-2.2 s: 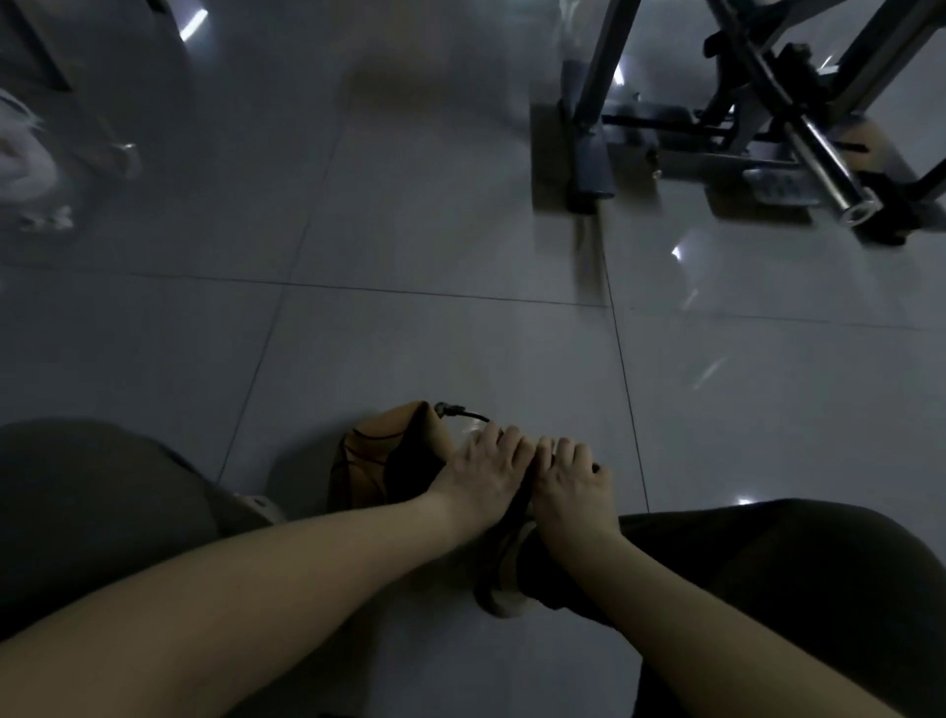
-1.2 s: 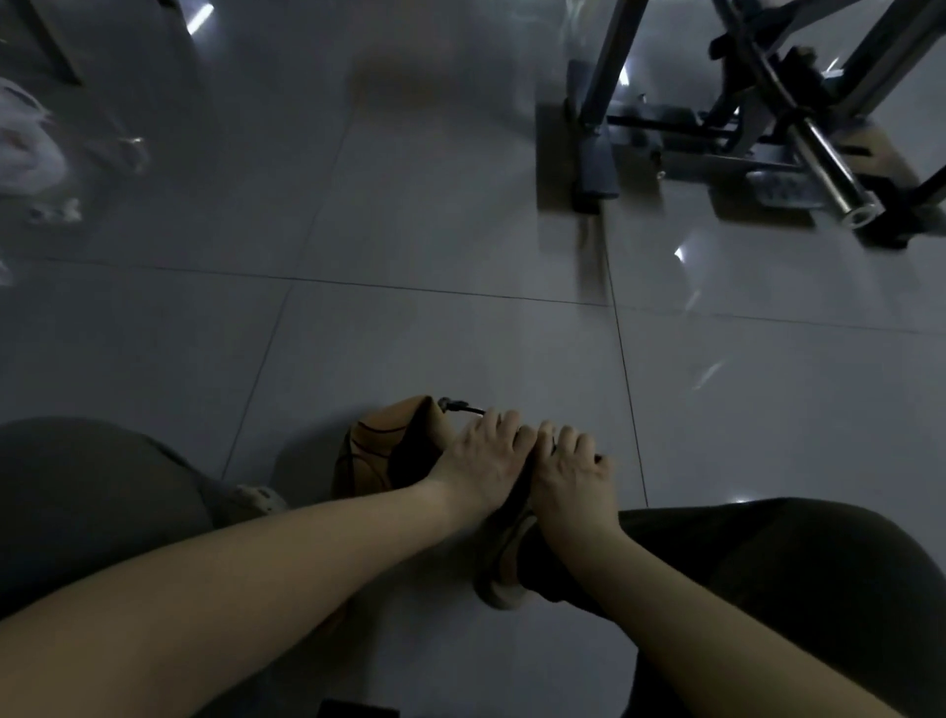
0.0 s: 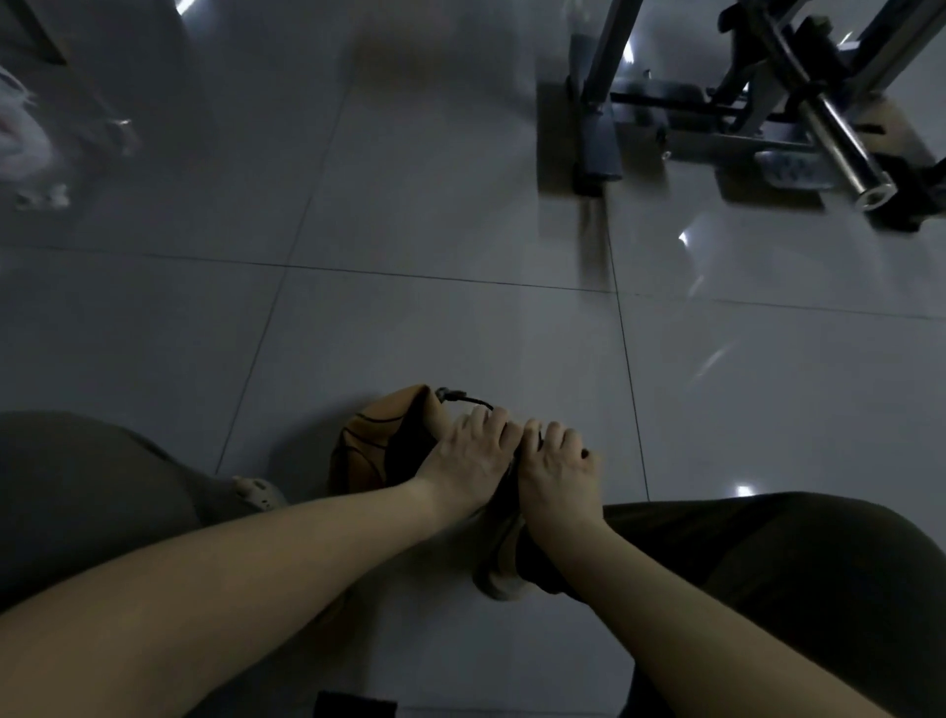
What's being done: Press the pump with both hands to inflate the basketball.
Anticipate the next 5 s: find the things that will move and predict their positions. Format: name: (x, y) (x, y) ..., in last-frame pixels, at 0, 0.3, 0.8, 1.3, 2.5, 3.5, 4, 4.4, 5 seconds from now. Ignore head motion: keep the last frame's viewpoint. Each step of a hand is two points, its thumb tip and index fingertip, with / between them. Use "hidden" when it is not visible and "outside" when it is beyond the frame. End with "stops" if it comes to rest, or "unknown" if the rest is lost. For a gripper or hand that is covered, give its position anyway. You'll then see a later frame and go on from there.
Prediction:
black hand air pump: (511, 483) (526, 454) (519, 455) (519, 468) (539, 444) (544, 435) (528, 463) (527, 476) (520, 480)
left hand: (497, 445)/(507, 426) (507, 416)/(520, 405) (495, 418)/(507, 405) (508, 437)/(519, 419) (531, 399)/(537, 386) (536, 388)/(553, 372) (521, 427)/(530, 409) (519, 450)/(530, 428) (498, 437)/(529, 421)
right hand: (527, 464)/(538, 419) (553, 435)/(547, 408) (538, 440)/(543, 416) (532, 459)/(538, 435) (558, 410)/(564, 406) (575, 412)/(569, 387) (550, 451)/(547, 422) (544, 483)/(547, 433) (557, 490)/(548, 437)

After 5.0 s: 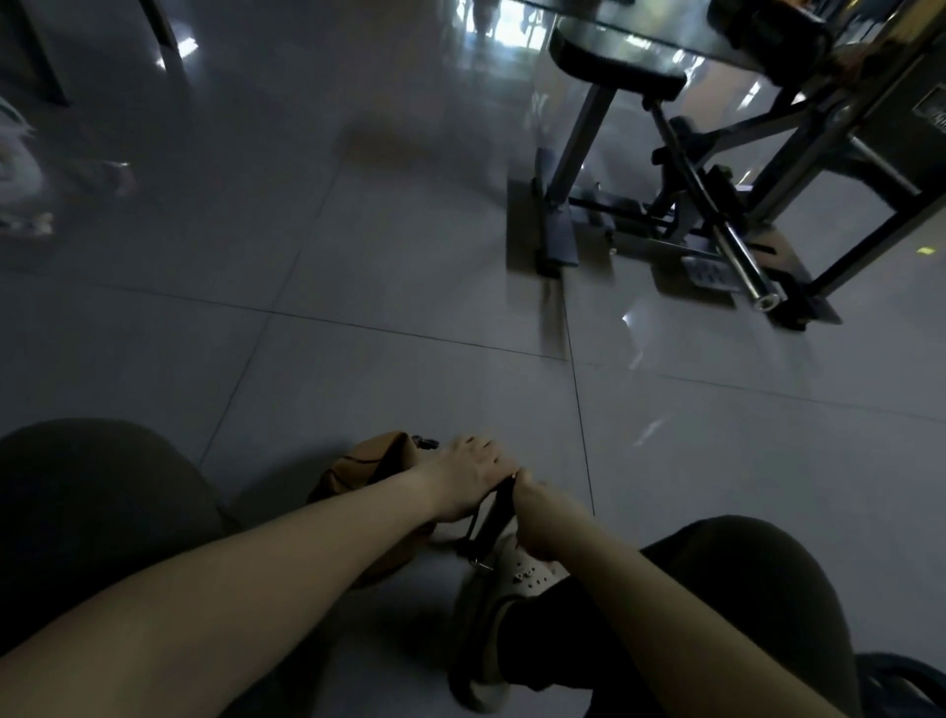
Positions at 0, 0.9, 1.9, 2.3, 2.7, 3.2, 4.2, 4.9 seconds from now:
black hand air pump: (498, 514) (501, 521) (502, 528) (532, 464) (507, 509) (508, 511) (503, 519) (495, 503)
left hand: (480, 475)/(506, 463) (496, 493)/(496, 489) (498, 503)/(505, 474) (526, 409)/(536, 400) (509, 468)/(513, 459) (505, 482)/(505, 481) (509, 513)/(507, 484) (488, 475)/(496, 454)
right hand: (531, 521)/(523, 476) (519, 515)/(528, 492) (517, 518)/(531, 484) (563, 442)/(557, 411) (524, 495)/(534, 475) (523, 495)/(521, 476) (512, 511)/(522, 485) (513, 496)/(518, 478)

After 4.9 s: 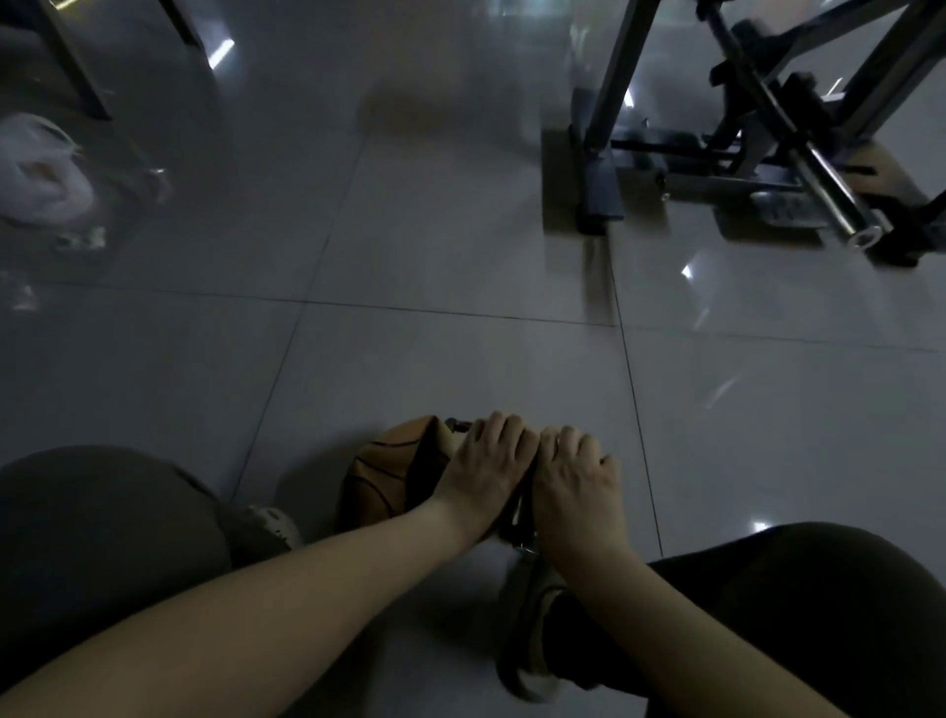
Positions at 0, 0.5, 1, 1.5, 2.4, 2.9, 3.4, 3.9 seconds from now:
black hand air pump: (525, 499) (537, 505) (543, 483) (538, 514) (528, 511) (552, 456) (517, 500) (534, 491)
left hand: (516, 468)/(523, 445) (539, 475)/(541, 460) (543, 431)/(543, 432) (543, 490)/(540, 475) (530, 481)/(529, 470) (546, 399)/(553, 388) (512, 465)/(518, 445) (527, 456)/(539, 444)
right hand: (545, 491)/(550, 471) (545, 493)/(548, 471) (560, 436)/(567, 441) (548, 500)/(555, 477) (539, 482)/(544, 470) (574, 421)/(582, 400) (532, 476)/(545, 460) (544, 477)/(542, 458)

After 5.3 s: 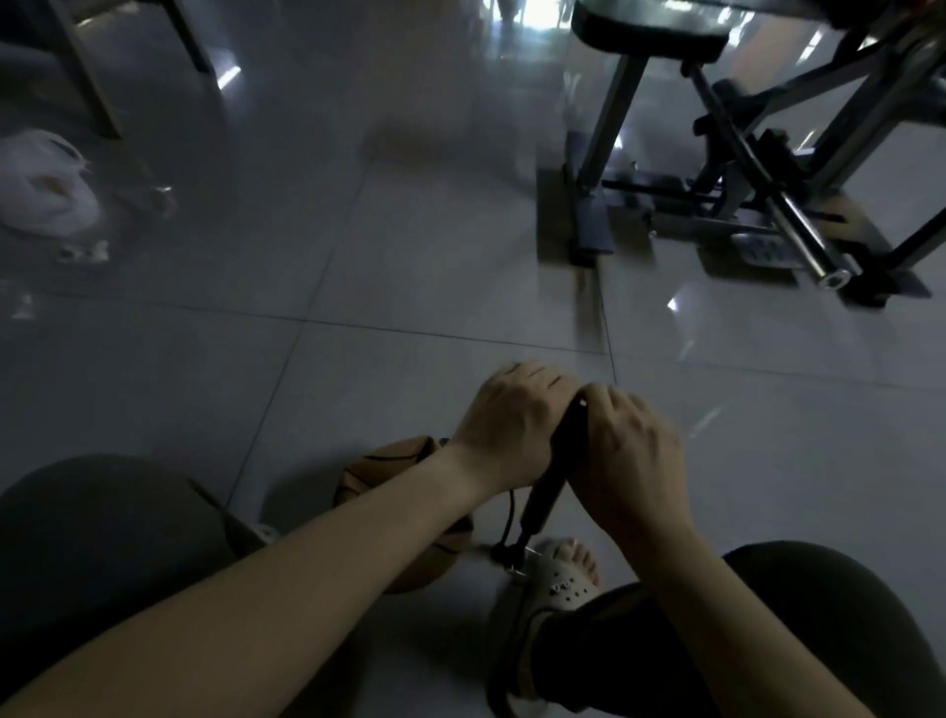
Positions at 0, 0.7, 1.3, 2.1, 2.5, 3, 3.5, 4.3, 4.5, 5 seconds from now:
black hand air pump: (551, 474) (539, 523) (540, 494) (544, 505) (544, 499) (535, 527) (548, 482) (527, 528) (549, 485) (515, 517)
left hand: (555, 421)/(558, 411) (540, 496)/(540, 489) (542, 447)/(544, 443) (545, 462)/(552, 457) (540, 450)/(545, 443) (540, 513)/(535, 491) (550, 420)/(560, 406) (514, 492)/(528, 478) (526, 432)/(554, 418) (512, 498)/(516, 482)
right hand: (568, 431)/(580, 415) (544, 518)/(550, 488) (556, 453)/(563, 457) (557, 477)/(561, 474) (560, 452)/(567, 452) (543, 524)/(552, 487) (573, 451)/(581, 415) (536, 527)/(535, 498) (563, 450)/(564, 433) (528, 506)/(532, 483)

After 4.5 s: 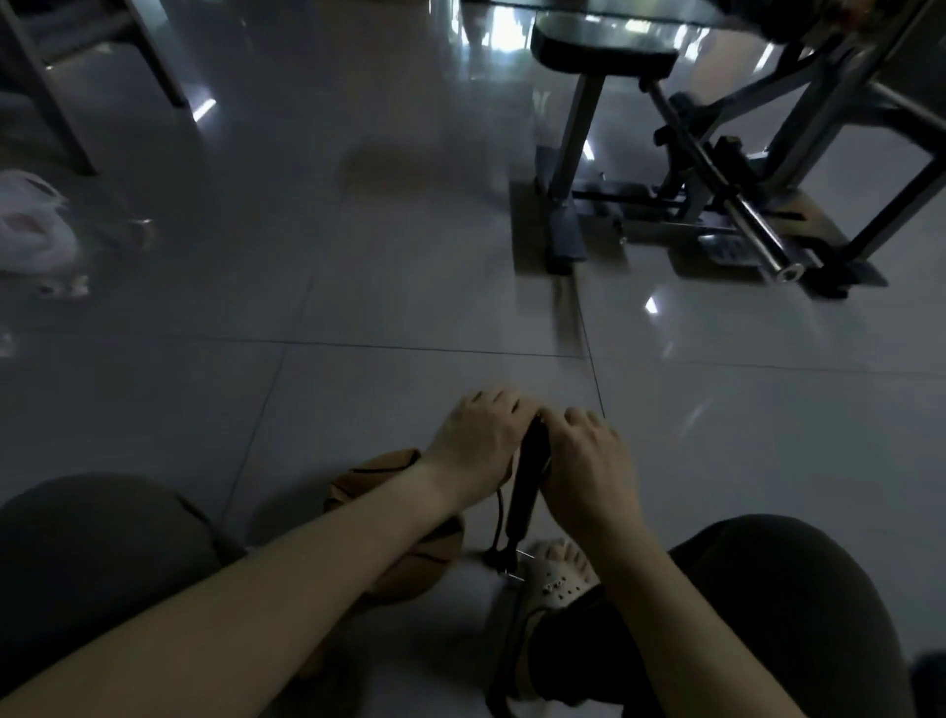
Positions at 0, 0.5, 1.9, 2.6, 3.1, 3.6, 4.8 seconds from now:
black hand air pump: (528, 481) (500, 517) (515, 533) (519, 512) (527, 515) (528, 525) (522, 531)
left hand: (504, 432)/(530, 416) (497, 498)/(500, 483) (498, 514)/(505, 501) (497, 471)/(504, 466) (504, 486)/(505, 461) (509, 534)/(505, 528) (504, 498)/(507, 494)
right hand: (539, 446)/(540, 430) (512, 505)/(515, 482) (531, 535)/(537, 514) (548, 502)/(546, 494) (518, 533)/(520, 540) (560, 509)/(560, 502) (542, 525)/(542, 501)

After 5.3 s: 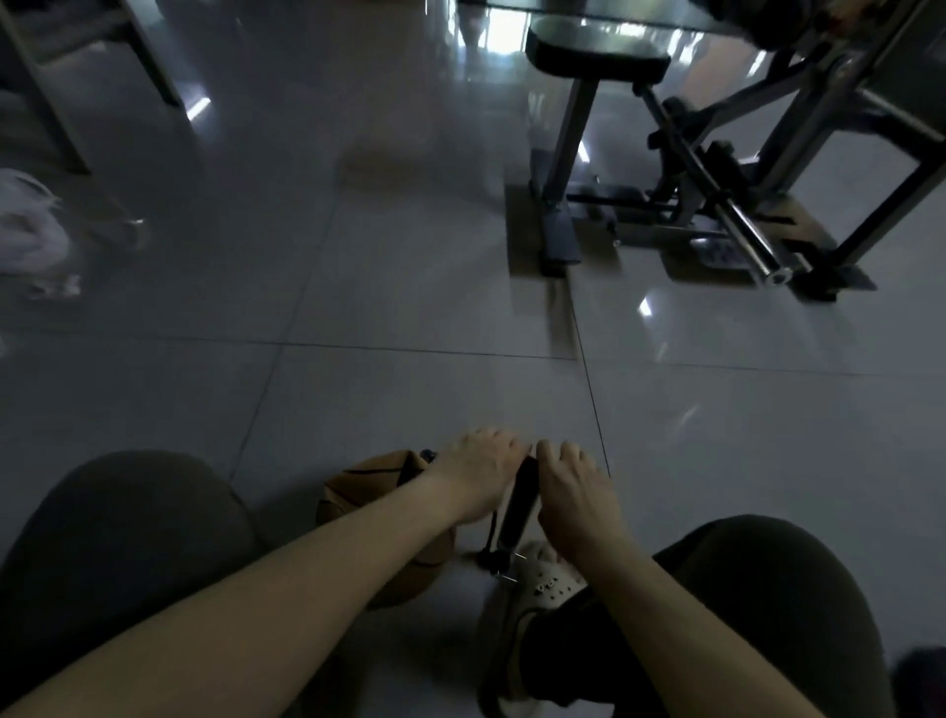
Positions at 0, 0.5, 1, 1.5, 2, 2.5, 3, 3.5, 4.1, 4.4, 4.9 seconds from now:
black hand air pump: (520, 503) (512, 520) (508, 535) (507, 513) (512, 530) (524, 496) (514, 538) (518, 488) (506, 534) (508, 513) (504, 509)
left hand: (503, 463)/(520, 453) (498, 490)/(499, 482) (498, 502)/(503, 490) (497, 464)/(504, 463) (506, 492)/(513, 484) (521, 439)/(521, 438) (519, 524)/(512, 499) (519, 428)/(518, 426) (498, 501)/(502, 496) (497, 479)/(505, 467) (485, 474)/(493, 468)
right hand: (549, 481)/(540, 462) (530, 497)/(528, 484) (519, 539)/(521, 502) (520, 479)/(525, 473) (522, 517)/(527, 493) (540, 454)/(547, 448) (525, 537)/(531, 501) (538, 443)/(545, 435) (519, 513)/(522, 501) (513, 496)/(516, 479) (520, 491)/(520, 479)

